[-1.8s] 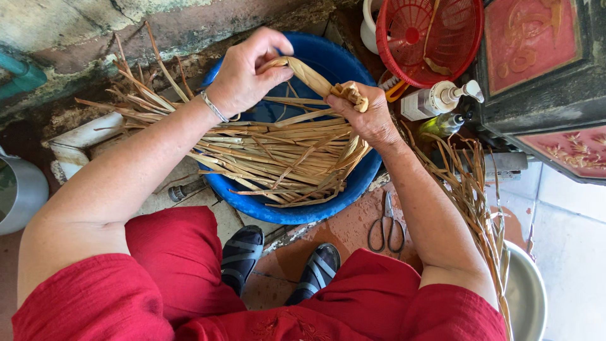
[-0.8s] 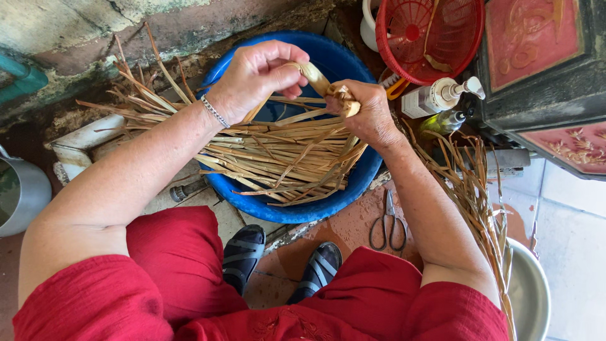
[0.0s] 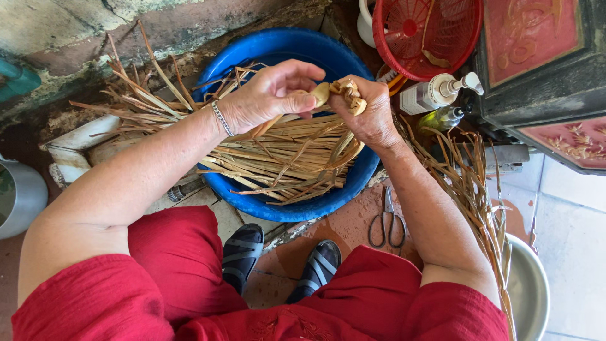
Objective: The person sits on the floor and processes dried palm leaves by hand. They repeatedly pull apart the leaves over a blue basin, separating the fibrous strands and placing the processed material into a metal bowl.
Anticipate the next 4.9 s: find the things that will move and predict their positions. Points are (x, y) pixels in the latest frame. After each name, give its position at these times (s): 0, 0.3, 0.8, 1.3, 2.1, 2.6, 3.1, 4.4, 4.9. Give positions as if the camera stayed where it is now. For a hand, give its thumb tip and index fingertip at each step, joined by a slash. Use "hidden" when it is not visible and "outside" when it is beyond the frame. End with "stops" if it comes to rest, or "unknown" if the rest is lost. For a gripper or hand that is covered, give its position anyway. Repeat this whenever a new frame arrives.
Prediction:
bundle of knotted dried leaves: (356, 107) (352, 109) (339, 111) (387, 105) (355, 108) (358, 99) (356, 102) (383, 100) (366, 99)
dried palm leaf strip: (314, 96) (315, 98) (307, 86) (296, 67) (285, 68) (292, 69) (311, 96) (285, 44) (329, 118)
left hand: (311, 102)/(320, 82) (319, 109)/(328, 82) (314, 89)/(308, 88) (280, 89)/(285, 74) (277, 67)/(281, 54) (287, 82)/(285, 79) (302, 100)/(298, 103) (280, 53)/(279, 40) (306, 125)/(314, 108)
right hand: (332, 98)/(333, 94) (333, 96)/(334, 92) (319, 100)/(320, 95) (368, 63)/(365, 57) (327, 101)/(325, 98) (328, 90)/(325, 84) (329, 91)/(330, 89) (377, 47)/(366, 55) (390, 45)/(376, 42)

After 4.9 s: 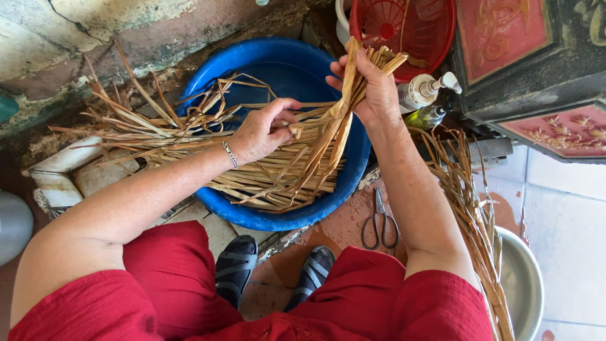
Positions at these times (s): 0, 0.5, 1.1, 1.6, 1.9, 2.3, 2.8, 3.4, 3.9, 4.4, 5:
bundle of knotted dried leaves: (348, 102) (372, 111) (388, 144) (374, 120) (362, 109) (359, 104) (352, 109) (349, 108) (343, 110) (341, 115) (333, 115)
dried palm leaf strip: (312, 123) (309, 153) hidden hidden hidden hidden hidden hidden hidden hidden hidden
dried palm leaf strip: (311, 104) (311, 104) (310, 68) (304, 68) (266, 65) (247, 92) (220, 85) (234, 96) (237, 86) (252, 112) (270, 113)
left hand: (291, 132)/(297, 114) (277, 182)/(277, 174) (302, 121)/(304, 122) (277, 101)/(284, 93) (268, 85)/(269, 69) (259, 103)/(264, 108) (264, 91)/(266, 75) (267, 93)/(262, 95) (272, 90)/(266, 75) (288, 113)/(283, 100) (299, 118)/(306, 88)
right hand: (367, 49)/(353, 46) (393, 58)/(384, 66) (382, 102)/(378, 111) (354, 102)/(354, 87) (341, 99)/(341, 90) (331, 88)/(331, 86) (320, 101)/(319, 98) (314, 103)/(316, 98) (311, 103)/(314, 93) stops

